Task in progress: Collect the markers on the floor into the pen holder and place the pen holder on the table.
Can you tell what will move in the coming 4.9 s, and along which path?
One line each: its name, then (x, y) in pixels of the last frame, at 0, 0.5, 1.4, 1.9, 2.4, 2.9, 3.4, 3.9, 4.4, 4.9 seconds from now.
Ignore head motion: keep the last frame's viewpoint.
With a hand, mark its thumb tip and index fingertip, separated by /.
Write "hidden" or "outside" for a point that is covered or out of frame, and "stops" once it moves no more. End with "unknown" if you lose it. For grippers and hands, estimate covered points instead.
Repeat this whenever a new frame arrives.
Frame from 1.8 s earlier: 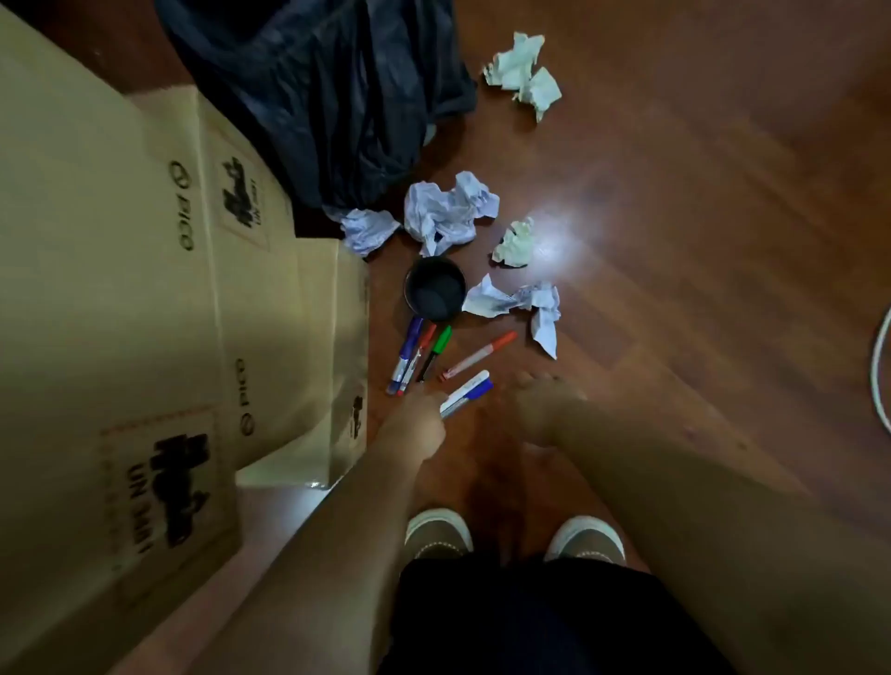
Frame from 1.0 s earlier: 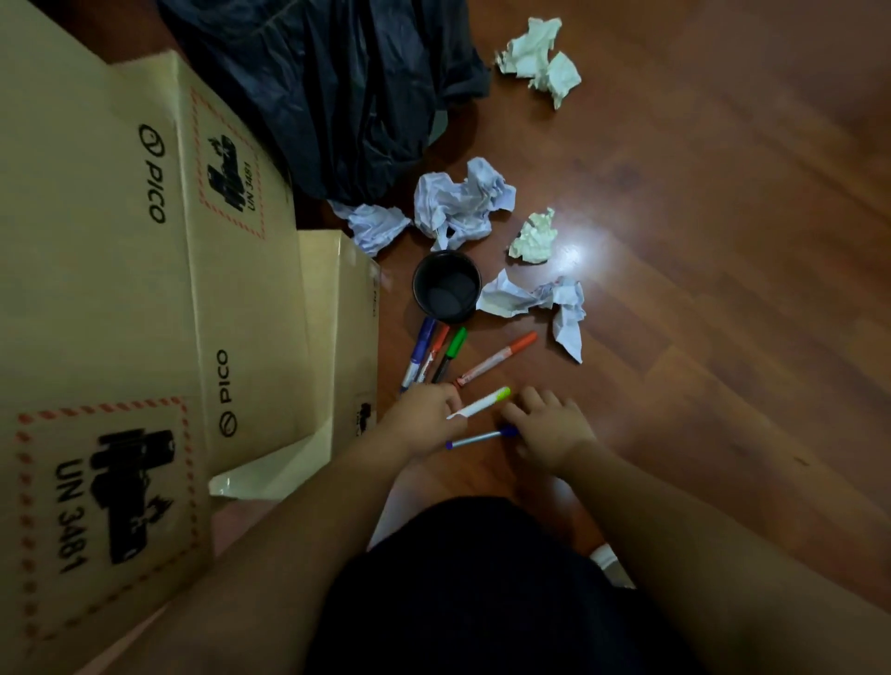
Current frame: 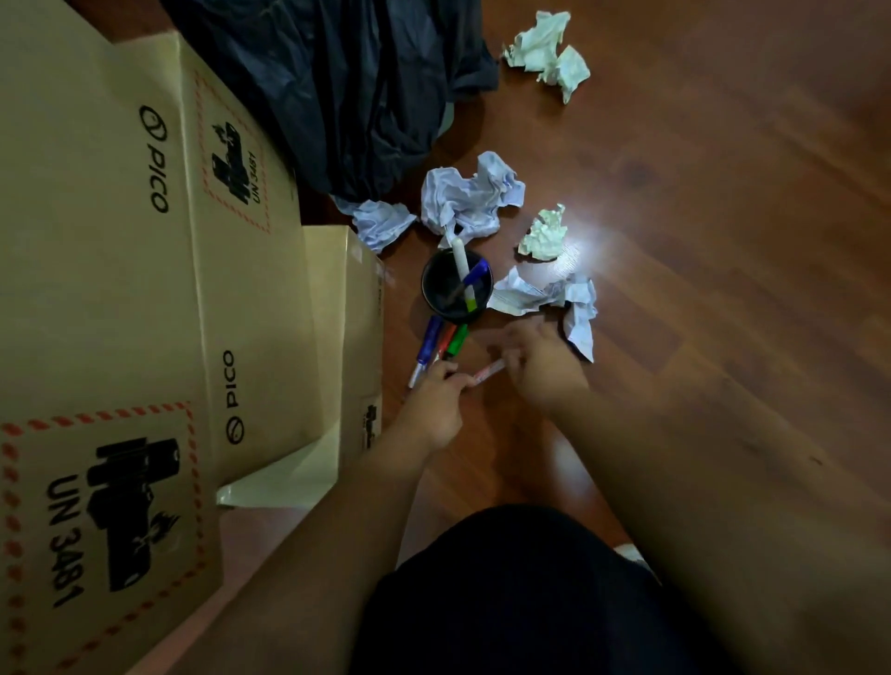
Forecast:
white highlighter with yellow-green cap: (464, 273) (464, 273) (464, 273) (464, 273) (464, 273) (437, 270) (551, 168) hidden hidden hidden
orange-capped marker: (494, 367) (524, 366) (474, 292) (474, 292) (474, 292) (474, 298) (727, 307) hidden hidden hidden
green-capped marker: (454, 347) (462, 371) (463, 276) (463, 276) (463, 276) (464, 278) hidden hidden hidden hidden
thick blue marker: (425, 351) (425, 351) (430, 350) (433, 347) (458, 285) (458, 294) (691, 297) hidden hidden hidden
red marker: (443, 342) (443, 342) (443, 342) (485, 402) (493, 283) (465, 313) (751, 431) hidden hidden hidden
black mesh pen holder: (457, 284) (457, 284) (457, 284) (457, 284) (457, 284) (451, 290) (553, 296) hidden hidden hidden
left hand: (450, 404)/(472, 382) (436, 394)/(448, 379) (416, 387)/(418, 354) (448, 377)/(436, 364) (428, 306)/(404, 256) (429, 320)/(420, 290) (473, 357)/(450, 263) unknown
right hand: (507, 349)/(507, 326) (537, 381)/(542, 371) (496, 379)/(492, 374) (484, 401)/(477, 380) (501, 286)/(512, 241) (502, 233)/(489, 243) (823, 324)/(674, 224) unknown

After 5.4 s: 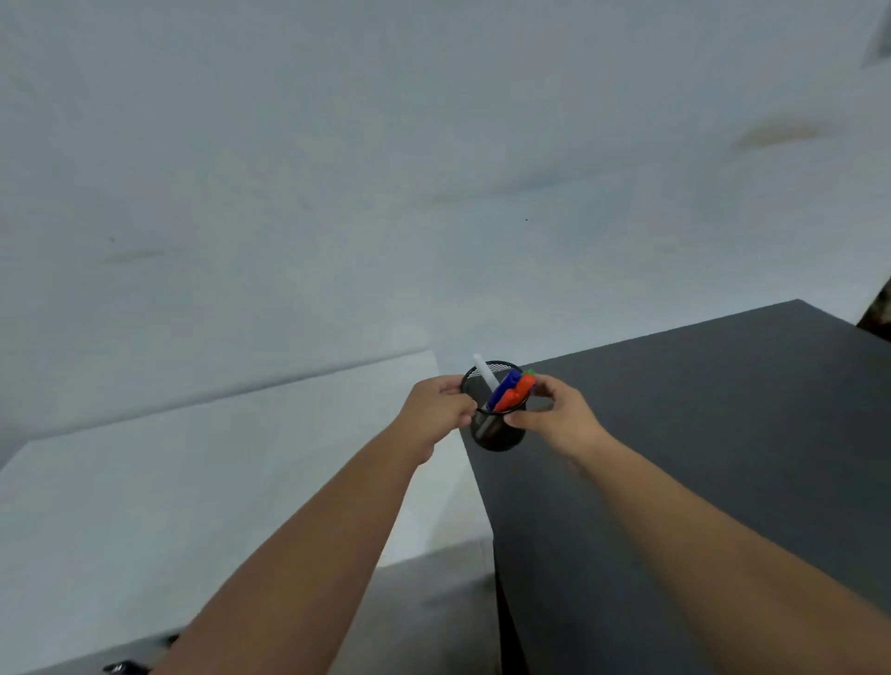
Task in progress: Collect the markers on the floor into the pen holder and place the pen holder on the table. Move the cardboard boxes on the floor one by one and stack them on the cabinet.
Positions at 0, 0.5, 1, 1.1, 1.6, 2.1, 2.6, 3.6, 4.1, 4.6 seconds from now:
white highlighter with yellow-green cap: (487, 373) (486, 367) (468, 361) stops
orange-capped marker: (517, 390) (481, 368) (471, 351) (472, 351) hidden hidden hidden hidden hidden hidden
green-capped marker: (528, 373) (490, 355) (480, 344) (478, 343) hidden hidden hidden hidden hidden hidden
thick blue marker: (503, 390) (479, 370) (469, 357) stops
red marker: (505, 402) (475, 373) (471, 360) (470, 359) hidden hidden hidden hidden hidden hidden
black mesh pen holder: (497, 409) (482, 377) (467, 369) stops
plain-topped cardboard box with shipping label: outside outside outside outside outside outside outside outside outside (228, 486)
left hand: (469, 412)/(486, 391) (454, 364)/(455, 360) (477, 374)/(453, 354) (494, 386)/(468, 362) outside/(756, 622) outside outside outside outside outside
right hand: (506, 422)/(517, 382) (495, 389)/(490, 368) (494, 397)/(517, 371) (521, 413)/(537, 390) outside outside outside outside unknown

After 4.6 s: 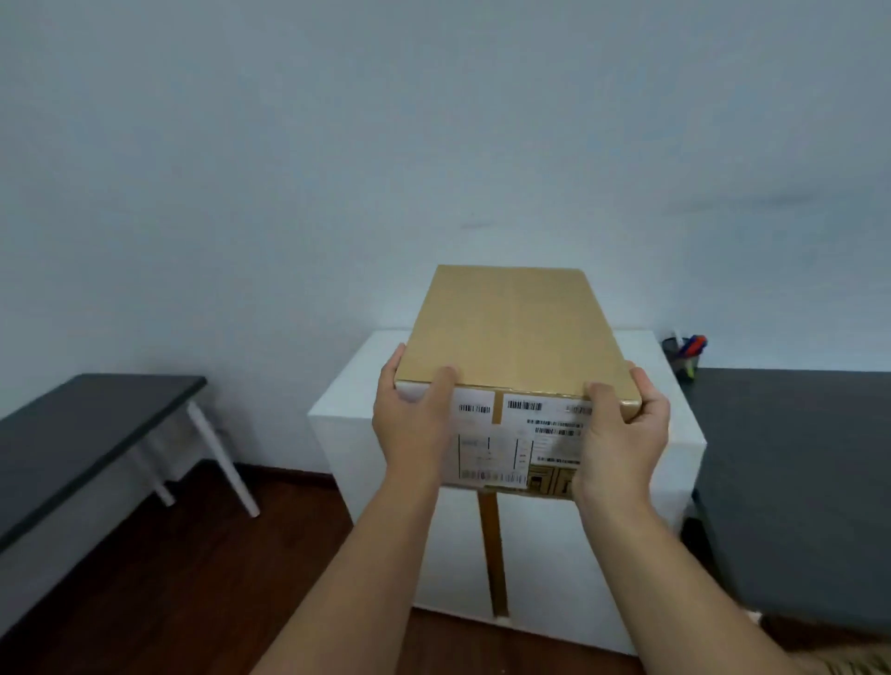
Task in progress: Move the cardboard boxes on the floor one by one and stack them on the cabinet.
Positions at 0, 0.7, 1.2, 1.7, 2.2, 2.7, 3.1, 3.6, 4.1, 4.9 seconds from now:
plain-topped cardboard box with shipping label: (515, 365) (402, 362) (393, 342) (371, 331) hidden hidden hidden hidden hidden (365, 333)
cardboard box with white tape stripe: outside outside outside outside outside outside outside outside outside (615, 380)
left hand: (449, 367)/(410, 343) (350, 357)/(328, 350) (332, 327)/(322, 327) (390, 333)/(389, 316) (681, 557)/(691, 538) outside outside/(762, 645) outside outside (591, 395)/(541, 387)
right hand: (596, 383)/(635, 365) (419, 348)/(418, 339) (391, 328)/(387, 326) (448, 354)/(468, 349) (820, 658)/outside outside outside outside outside (657, 418)/(694, 389)

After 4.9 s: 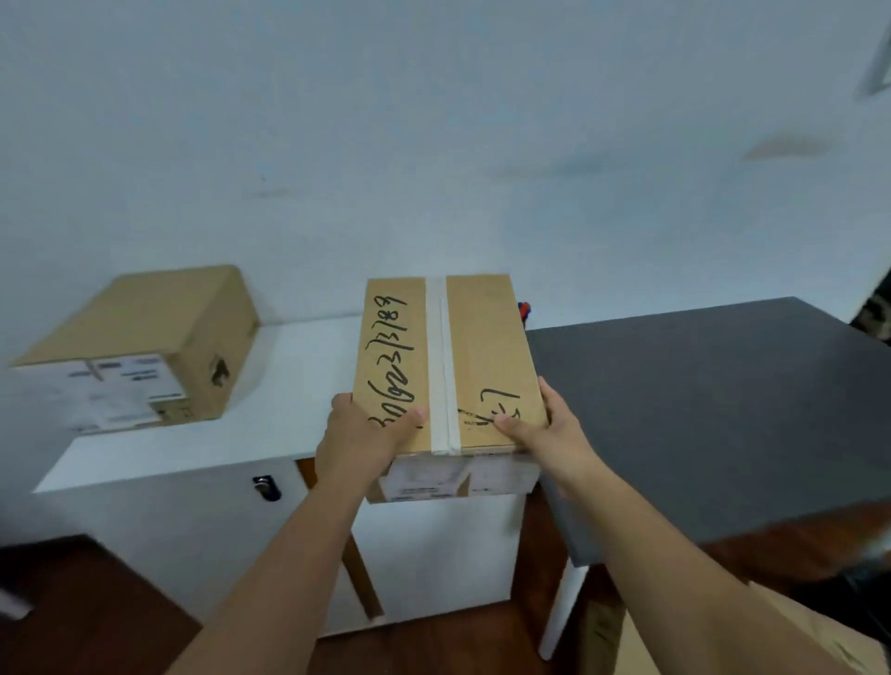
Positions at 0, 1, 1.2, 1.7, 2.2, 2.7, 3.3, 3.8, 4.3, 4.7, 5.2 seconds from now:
cardboard box with white tape stripe: (448, 379) (290, 328) (275, 322) stops
cardboard box with clear tape and handling symbols: (684, 660) (684, 660) (684, 660) (684, 660) (684, 660) (688, 638) outside outside outside (534, 315) (383, 326)
left hand: (422, 404)/(366, 400) (223, 319)/(208, 322) (280, 305)/(268, 293) (590, 520)/(591, 490) outside outside/(621, 673) (725, 655)/(694, 632) outside outside/(848, 296) (417, 326)/(362, 313) (354, 354)/(328, 349)
right hand: (493, 421)/(525, 376) (291, 315)/(327, 306) (346, 300)/(389, 307) (744, 547)/(747, 539) outside outside outside outside outside (576, 317)/(585, 284) (462, 339)/(477, 314)

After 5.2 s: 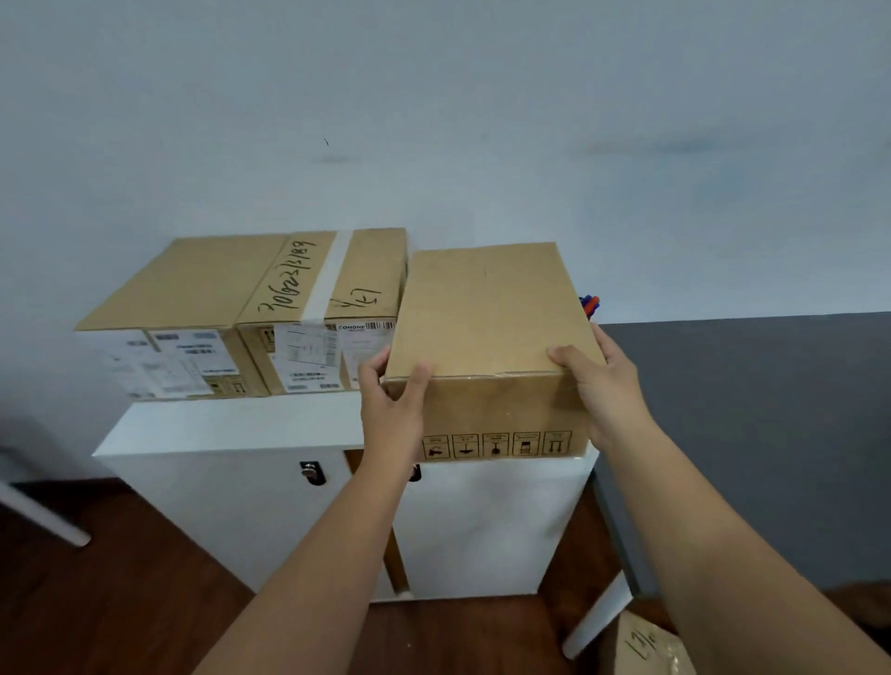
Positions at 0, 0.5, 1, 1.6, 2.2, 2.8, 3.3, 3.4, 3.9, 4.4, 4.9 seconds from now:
cardboard box with clear tape and handling symbols: (487, 345) (473, 308) (467, 293) (478, 323) stops
cardboard box with handwriting and COMONE label: outside outside outside outside outside outside outside outside outside (477, 111) (148, 209)
left hand: (430, 357)/(399, 346) (420, 333)/(394, 293) (468, 343)/(460, 309) (866, 595)/(861, 546) outside outside outside outside outside (324, 170)/(108, 38) outside
right hand: (553, 350)/(570, 320) (518, 294)/(533, 297) (584, 310)/(577, 327) outside outside outside outside outside unknown

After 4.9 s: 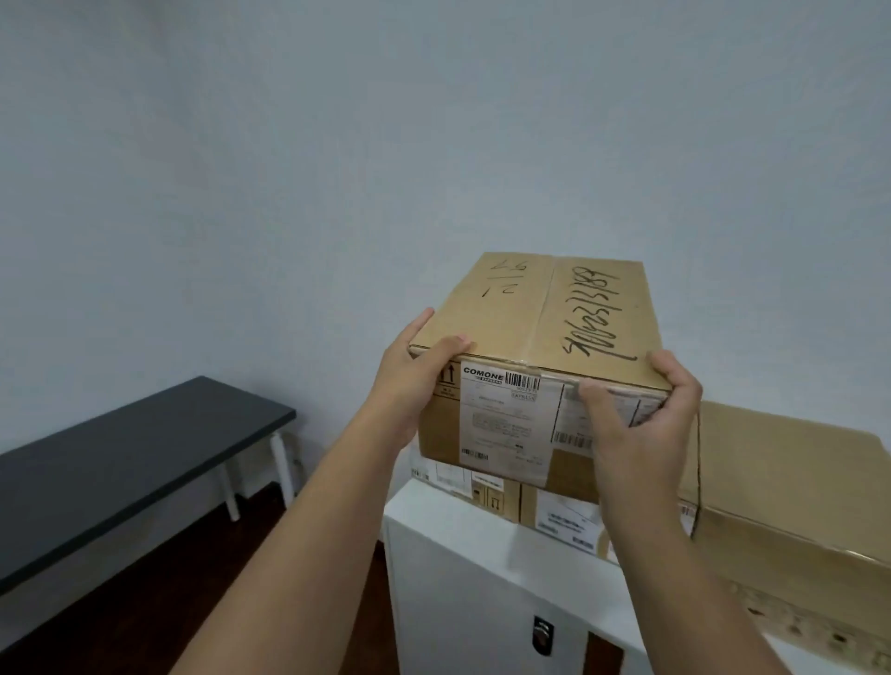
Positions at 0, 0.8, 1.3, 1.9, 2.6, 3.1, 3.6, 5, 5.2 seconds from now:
cardboard box with handwriting and COMONE label: (543, 359) (481, 353) (506, 359) (494, 357) hidden hidden hidden hidden hidden
left hand: (468, 339)/(438, 309) (426, 381)/(443, 391) (434, 380)/(458, 388) (448, 472)/(440, 457) unknown
right hand: (581, 382)/(648, 347) (481, 407)/(531, 367) (517, 425)/(542, 403) (561, 454)/(604, 443) unknown

